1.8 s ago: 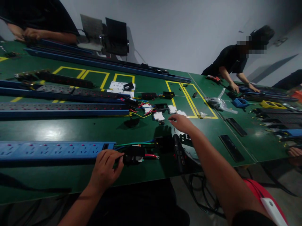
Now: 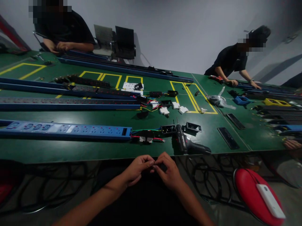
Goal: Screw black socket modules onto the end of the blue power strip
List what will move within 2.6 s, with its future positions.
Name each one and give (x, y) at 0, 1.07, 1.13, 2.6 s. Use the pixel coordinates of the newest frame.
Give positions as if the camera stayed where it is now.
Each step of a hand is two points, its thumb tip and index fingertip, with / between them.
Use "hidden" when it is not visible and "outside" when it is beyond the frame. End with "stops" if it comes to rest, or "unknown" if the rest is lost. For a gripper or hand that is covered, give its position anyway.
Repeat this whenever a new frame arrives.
black cordless drill: (185, 142) (211, 167) (209, 167) (197, 164)
small screw: (154, 164) (151, 127) (153, 127) (160, 129)
left hand: (155, 162)/(153, 163) (152, 126)/(152, 130) (154, 123)/(154, 128) (158, 124)/(158, 128)
right hand: (155, 166)/(152, 164) (199, 167)/(201, 164) (197, 171)/(197, 171) (188, 166)/(186, 167)

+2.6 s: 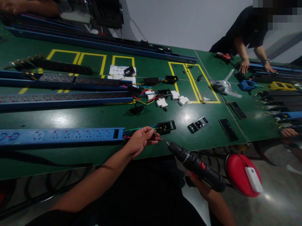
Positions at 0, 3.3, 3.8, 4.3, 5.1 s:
black cordless drill: (197, 166) (188, 123) (187, 123) (186, 123) (181, 120)
left hand: (155, 130)/(155, 132) (159, 132)/(158, 124) stops
right hand: (188, 173)/(185, 170) (196, 123)/(193, 123) (193, 124)/(193, 124) (192, 127)/(193, 125) (188, 128)/(187, 126)

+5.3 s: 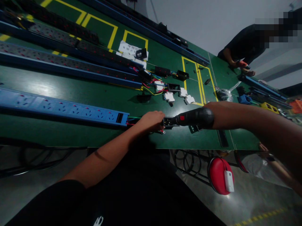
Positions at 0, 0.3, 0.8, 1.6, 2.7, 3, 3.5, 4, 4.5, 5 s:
black cordless drill: (194, 118) (193, 117) (192, 117) (192, 116) (198, 134) (182, 132) (183, 128) stops
left hand: (164, 127)/(164, 120) (163, 127)/(164, 120) (162, 126)/(164, 120) (162, 126)/(164, 120) (165, 126)/(167, 117) (164, 133)/(163, 129) (165, 134)/(163, 131) (163, 123)/(159, 122) (160, 124)/(158, 123) (159, 124)/(157, 124)
right hand: (203, 127)/(202, 124) (202, 126)/(198, 122) (203, 125)/(200, 122) (201, 125)/(196, 122) (200, 143)/(203, 131) (189, 143)/(190, 131) (178, 130)/(175, 115) (174, 125)/(168, 116) (174, 126)/(168, 117) (172, 127)/(167, 116)

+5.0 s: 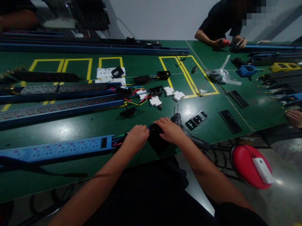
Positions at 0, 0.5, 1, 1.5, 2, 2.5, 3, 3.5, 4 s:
small screw: hidden hidden hidden (160, 104) (150, 131) (148, 157) (145, 178) (145, 187) (151, 189)
left hand: (147, 133)/(147, 134) (148, 134)/(148, 133) (144, 141)/(146, 140) (130, 155)/(135, 153) (137, 150)/(140, 143) (146, 162)/(146, 157) (144, 188)/(145, 183) (143, 196)/(145, 195) (153, 195)/(153, 191)
right hand: (162, 132)/(153, 123) (163, 133)/(153, 120) (174, 118)/(172, 110) (161, 105)/(162, 104) (150, 127)/(153, 130) (147, 154)/(152, 159) (145, 175)/(146, 179) (146, 191)/(150, 188) (150, 189)/(155, 188)

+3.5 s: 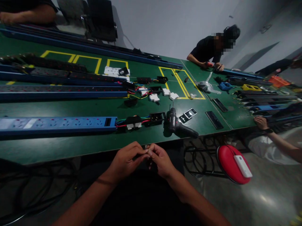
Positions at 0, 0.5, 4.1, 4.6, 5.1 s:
black cordless drill: (175, 124) (175, 124) (196, 149) (194, 148) (209, 138)
small screw: (147, 151) (152, 153) (144, 135) (144, 135) (158, 122)
left hand: (146, 156)/(148, 155) (154, 155)/(154, 153) (144, 136)/(141, 134) (144, 138)/(141, 134) (147, 116)/(143, 116)
right hand: (149, 151)/(150, 155) (152, 151)/(154, 157) (188, 153)/(188, 151) (186, 152)/(187, 152) (197, 139)/(201, 142)

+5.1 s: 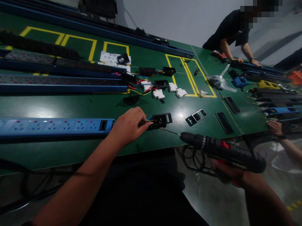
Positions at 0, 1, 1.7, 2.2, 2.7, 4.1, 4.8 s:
black cordless drill: (222, 151) (201, 128) (193, 126) (185, 134) (185, 124) (179, 133) (178, 133)
left hand: (150, 123)/(146, 122) (154, 125)/(154, 118) stops
right hand: (212, 160)/(215, 161) (197, 139)/(196, 137) (189, 136)/(188, 132) (191, 143)/(193, 144) (182, 137)/(186, 137) (184, 139)/(186, 140) (185, 139)/(186, 140)

